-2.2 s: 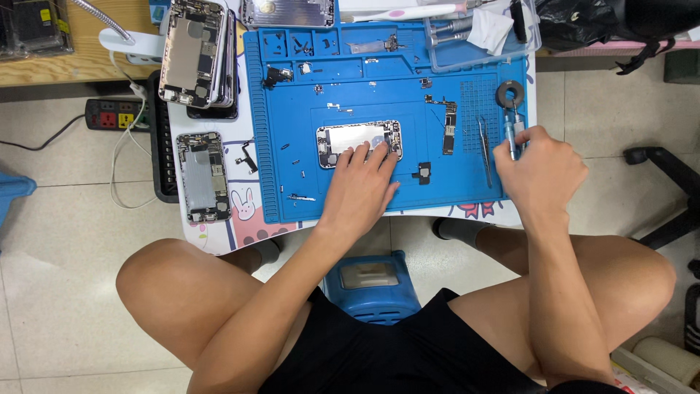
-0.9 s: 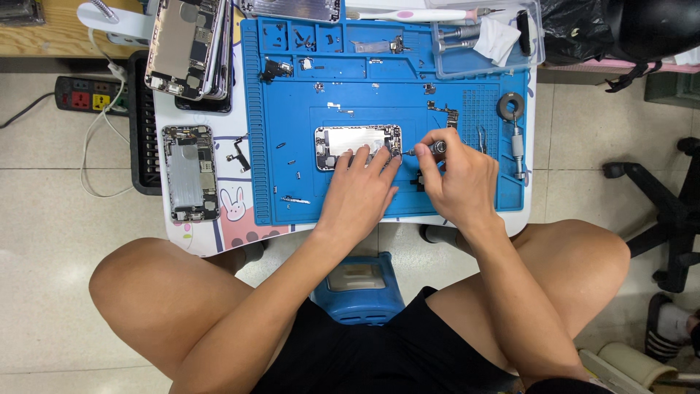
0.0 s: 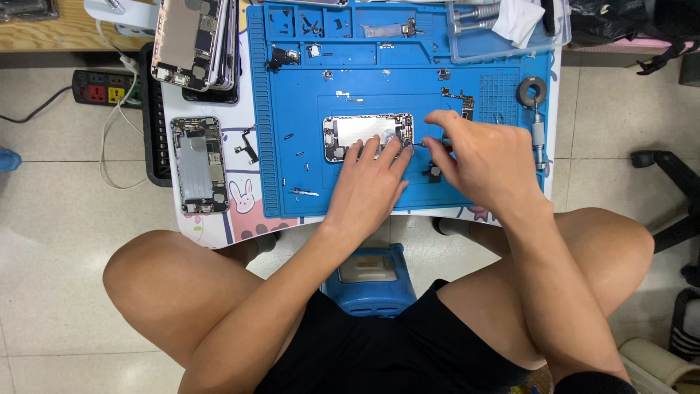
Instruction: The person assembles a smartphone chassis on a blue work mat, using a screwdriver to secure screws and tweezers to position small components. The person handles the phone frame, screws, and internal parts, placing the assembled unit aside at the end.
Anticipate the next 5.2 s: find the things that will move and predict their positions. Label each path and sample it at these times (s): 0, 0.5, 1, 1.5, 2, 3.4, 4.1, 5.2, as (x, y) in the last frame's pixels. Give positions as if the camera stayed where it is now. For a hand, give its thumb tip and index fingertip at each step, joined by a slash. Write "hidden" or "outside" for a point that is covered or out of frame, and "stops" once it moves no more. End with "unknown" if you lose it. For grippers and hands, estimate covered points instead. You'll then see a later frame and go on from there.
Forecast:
opened smartphone chassis with internal parts: (369, 137) (369, 137) (369, 137) (369, 137) (369, 137) (371, 137) (376, 137) (405, 188)
light blue precision screwdriver: (440, 146) hidden hidden hidden (498, 146) hidden (532, 151) (532, 151)
left hand: (402, 182)/(409, 151) (402, 182)/(410, 150) (402, 185)/(408, 151) (412, 180)/(412, 150) (413, 180)/(410, 152) (411, 166)/(410, 148) (390, 157)/(397, 113) (399, 164)/(403, 158)
right hand: (432, 134)/(431, 125) (425, 130)/(424, 131) (431, 142)/(423, 115) (426, 137)/(430, 118) (494, 150)/(496, 127) (516, 138)/(514, 129) (447, 152)/(444, 143) (428, 136)/(414, 130)

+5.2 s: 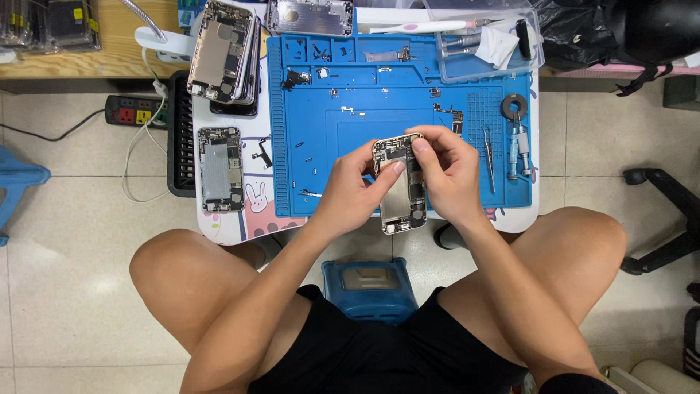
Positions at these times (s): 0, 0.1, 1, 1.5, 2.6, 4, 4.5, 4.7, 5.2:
opened smartphone chassis with internal parts: (399, 184) (400, 187) (390, 193) (358, 165) (208, 54) (226, 30) (221, 46) stops
left hand: (394, 164)/(398, 159) (396, 164)/(402, 161) (396, 155)/(402, 165) (355, 119)/(363, 135) (261, 167)/(179, 118) (261, 39)/outside (311, 29)/(311, 20) (332, 41)/(333, 27) (316, 41)/(329, 33)
right hand: (418, 138)/(406, 133) (418, 137)/(404, 125) (411, 155)/(404, 144) (390, 169)/(382, 182) (349, 218)/(340, 217) (454, 112)/(453, 115) (442, 130)/(439, 125) (442, 134)/(440, 121) (437, 137)/(435, 113)

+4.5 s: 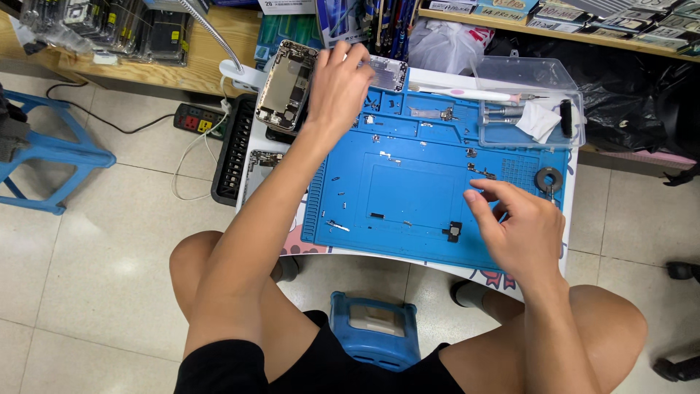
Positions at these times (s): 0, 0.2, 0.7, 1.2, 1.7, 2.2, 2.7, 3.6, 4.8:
empty silver phone back housing: (372, 71) (373, 69) (370, 68) (467, 121) (430, 180) (400, 187) (408, 185) stops
metal tweezers: (509, 230) (509, 230) (509, 230) (509, 230) (509, 230) (509, 230) (509, 230) (510, 225) (448, 127)
left hand: (368, 81)/(369, 74) (384, 93)/(387, 81) (370, 90)/(383, 86) (480, 142)/(475, 149) (389, 192)/(395, 181) (368, 204)/(388, 184) (383, 184)/(407, 172) (396, 187)/(404, 173) (390, 181)/(407, 173)
right hand: (471, 193)/(470, 187) (471, 197)/(471, 184) (465, 199)/(467, 176) (528, 168)/(512, 148) (460, 183)/(461, 161) (429, 191)/(429, 183) (440, 186)/(437, 180) (509, 227)/(518, 235) (457, 133)/(457, 127)

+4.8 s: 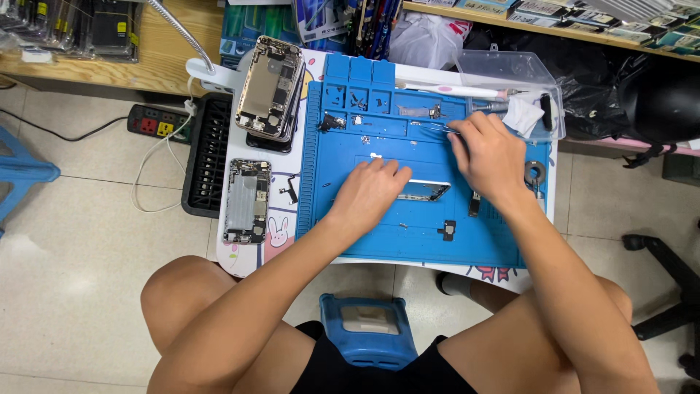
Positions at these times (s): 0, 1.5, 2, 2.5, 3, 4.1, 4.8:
metal tweezers: (446, 129) (450, 139) (454, 187) (456, 200) (457, 206) (441, 207) (429, 203)
left hand: (383, 185)/(402, 177) (388, 189)/(403, 176) (405, 199)/(417, 174) (414, 201)/(418, 198) (411, 202)/(410, 204) (400, 203)/(406, 200) (389, 197)/(393, 199)
right hand: (453, 134)/(452, 128) (450, 138)/(444, 137) (456, 182)/(446, 186) (460, 194)/(450, 197) (457, 201)/(454, 202) (448, 202)/(450, 205) (431, 200)/(439, 204)

